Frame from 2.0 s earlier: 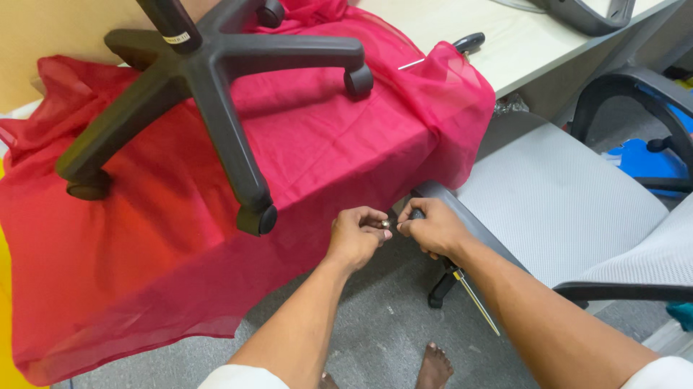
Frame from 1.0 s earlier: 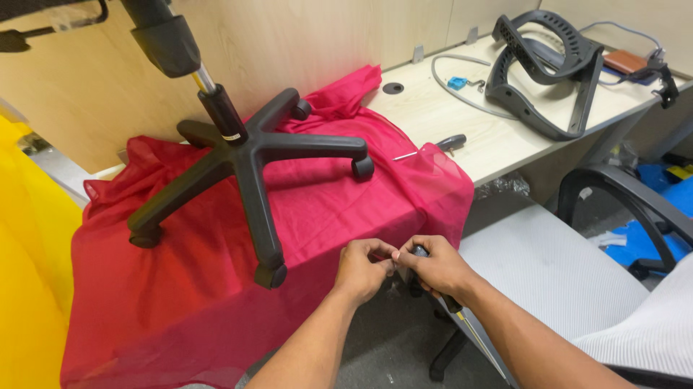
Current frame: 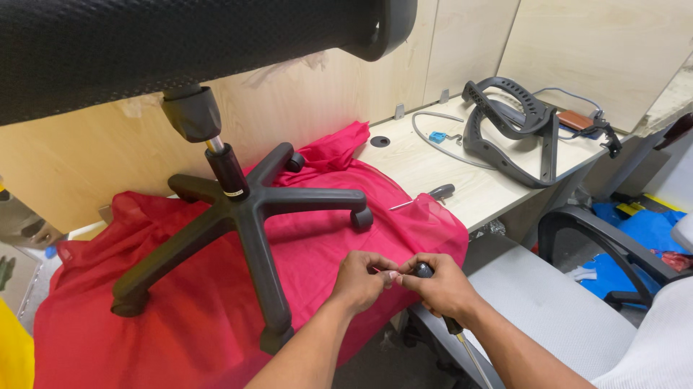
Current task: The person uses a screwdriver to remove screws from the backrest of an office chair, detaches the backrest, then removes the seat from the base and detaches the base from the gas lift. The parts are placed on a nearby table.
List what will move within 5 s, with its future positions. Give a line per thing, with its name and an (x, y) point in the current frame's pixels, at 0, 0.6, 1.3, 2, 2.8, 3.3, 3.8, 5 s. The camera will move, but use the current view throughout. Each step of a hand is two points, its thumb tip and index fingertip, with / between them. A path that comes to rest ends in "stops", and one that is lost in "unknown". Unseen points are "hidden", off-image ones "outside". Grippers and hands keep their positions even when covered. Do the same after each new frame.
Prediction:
large black-handled screwdriver: (456, 330) (491, 255) (481, 183) (470, 183) (472, 186) (473, 186) (492, 212) (441, 172)
small black-handled screwdriver: (427, 198) (427, 198) (427, 198) (427, 198) (414, 184) (410, 180) (406, 193) (406, 193)
sheer red cloth: (276, 276) (276, 276) (276, 276) (337, 235) (338, 236) (339, 240) (313, 246) (313, 246)
small metal screw: (395, 276) (445, 222) (461, 205) (451, 210) stops
left hand: (395, 274)/(395, 270) (407, 235)/(404, 230) (431, 221)/(428, 221) (441, 183)/(433, 187) (435, 171)/(415, 180) (433, 177)/(416, 180) (428, 185)/(417, 184) (419, 122)/(415, 123)
right hand: (396, 278)/(401, 279) (451, 213)/(454, 217) (469, 189)/(474, 187) (464, 188)/(463, 185) (466, 191)/(465, 188) (467, 191)/(465, 185) (467, 186)/(465, 184) (412, 129)/(409, 128)

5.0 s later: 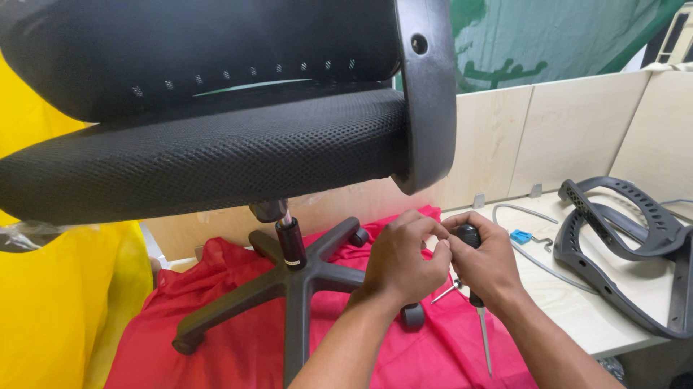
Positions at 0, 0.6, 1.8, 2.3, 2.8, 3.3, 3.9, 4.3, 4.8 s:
large black-handled screwdriver: (478, 301) (484, 248) (483, 159) (486, 154) (466, 161) (478, 257) (537, 291) (543, 307) (569, 319)
small metal screw: (418, 44) (418, 44) (418, 44) (422, 43) (426, 42) (478, 84) (493, 210) (496, 234) (513, 252)
left hand: (446, 243)/(444, 240) (448, 199)/(444, 233) (386, 2)/(393, 42) (393, 4)/(390, 16) (389, 1)/outside (547, 137)/(553, 120) (491, 219)/(480, 207) (497, 242)/(496, 241) (510, 253)/(511, 253)
right hand: (447, 238)/(444, 236) (460, 163)/(452, 165) (413, 45)/(412, 46) (401, 35)/(408, 36) (435, 30)/(428, 50) (512, 93)/(492, 84) (501, 205)/(503, 212) (507, 233)/(506, 233) (517, 258)/(518, 260)

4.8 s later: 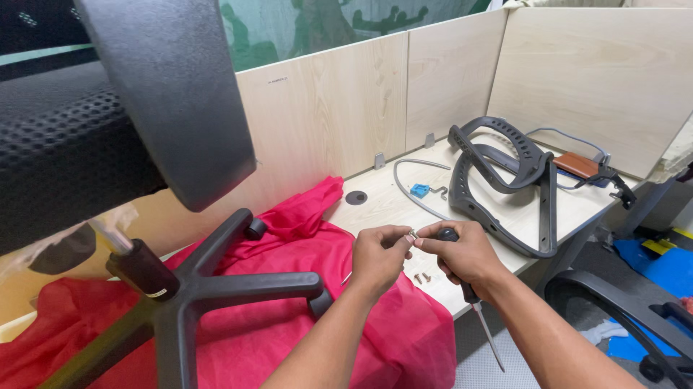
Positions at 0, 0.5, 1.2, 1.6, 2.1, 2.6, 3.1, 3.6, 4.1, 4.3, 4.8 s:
large black-handled screwdriver: (473, 299) (488, 299) (467, 303) (461, 302) (409, 259) (378, 215) (360, 177) (315, 68) (299, 113) (285, 99) (243, 52)
small metal screw: (413, 234) (443, 247) (430, 260) (426, 264) (426, 270) (426, 277) stops
left hand: (410, 236)/(412, 233) (385, 273)/(381, 266) (392, 280)/(386, 275) (384, 274)/(381, 268) (376, 234)/(375, 227) (348, 183)/(349, 179) (349, 219)/(343, 225) (372, 314)/(347, 323) unknown
right hand: (417, 242)/(419, 241) (445, 253)/(446, 255) (438, 260)/(447, 263) (431, 258)/(432, 266) (377, 207)/(380, 209) (344, 137)/(343, 135) (299, 4)/(296, 52) outside outside outside outside

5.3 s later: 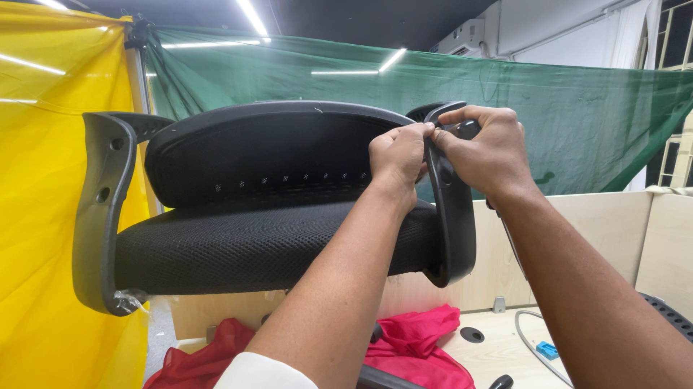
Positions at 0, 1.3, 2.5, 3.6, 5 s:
large black-handled screwdriver: (496, 207) (547, 286) outside outside (542, 374)
small metal screw: (435, 126) hidden (540, 366) outside outside
left hand: (428, 125)/(433, 136) (557, 199)/(560, 188) (479, 368)/(479, 371) outside outside
right hand: (439, 133)/(443, 120) (527, 165)/(521, 180) (546, 366)/(548, 375) outside (563, 340)/(562, 353)

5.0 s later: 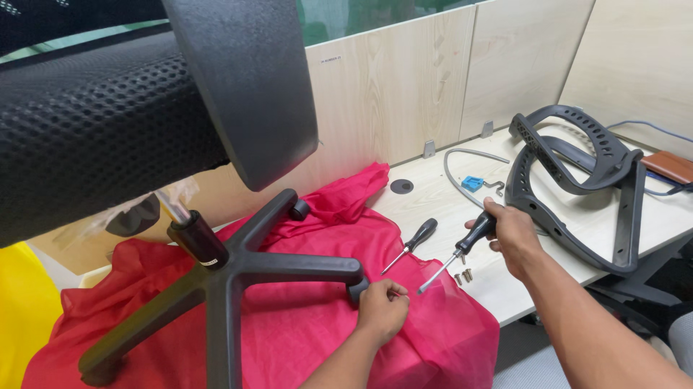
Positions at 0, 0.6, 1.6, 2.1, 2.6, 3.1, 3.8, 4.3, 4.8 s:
large black-handled screwdriver: (460, 250) (441, 272) (442, 290) (414, 308) (409, 317) (400, 348) (400, 348) hidden hidden
black perforated chair backrest: (70, 16) (70, 16) (70, 16) (70, 16) (70, 16) (70, 16) (70, 16) (70, 16) outside
left hand: (402, 297)/(403, 294) (394, 297)/(395, 293) (352, 327)/(353, 320) (356, 330)/(358, 325) (352, 332)/(353, 326) (360, 280)/(358, 275) unknown
right hand: (488, 201)/(485, 215) (492, 253)/(485, 265) (480, 294)/(478, 301) (425, 335)/(446, 341) (423, 337)/(438, 340) (385, 242)/(391, 236) (173, 359)/(171, 297) unknown

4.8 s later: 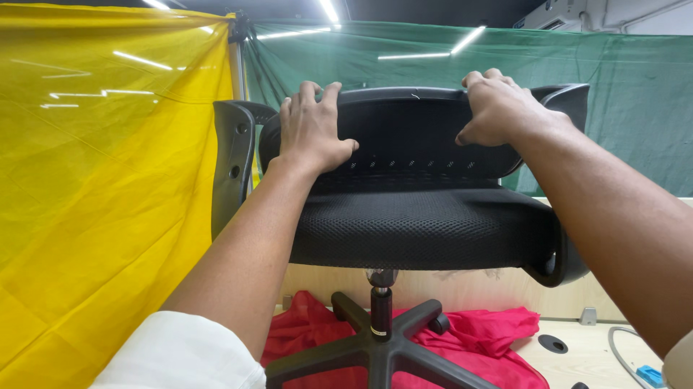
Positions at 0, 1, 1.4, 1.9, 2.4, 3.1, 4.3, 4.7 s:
black perforated chair backrest: (398, 132) (395, 144) (396, 149) (400, 140) (399, 123) (390, 76) (399, 38) (433, 47)
left hand: (355, 146)/(334, 84) (312, 73)/(329, 135) (345, 109)/(355, 128) (348, 122)/(354, 126) (358, 115)/(358, 119) (351, 68)/(354, 71) (308, 55)/(322, 47) (340, 60)/(362, 59)
right hand: (460, 146)/(470, 83) (455, 140)/(462, 115) (462, 144)/(466, 114) (471, 106)/(455, 149) (464, 125)/(455, 135) (467, 85)/(451, 103) (502, 23)/(457, 42) (598, 22)/(510, 42)

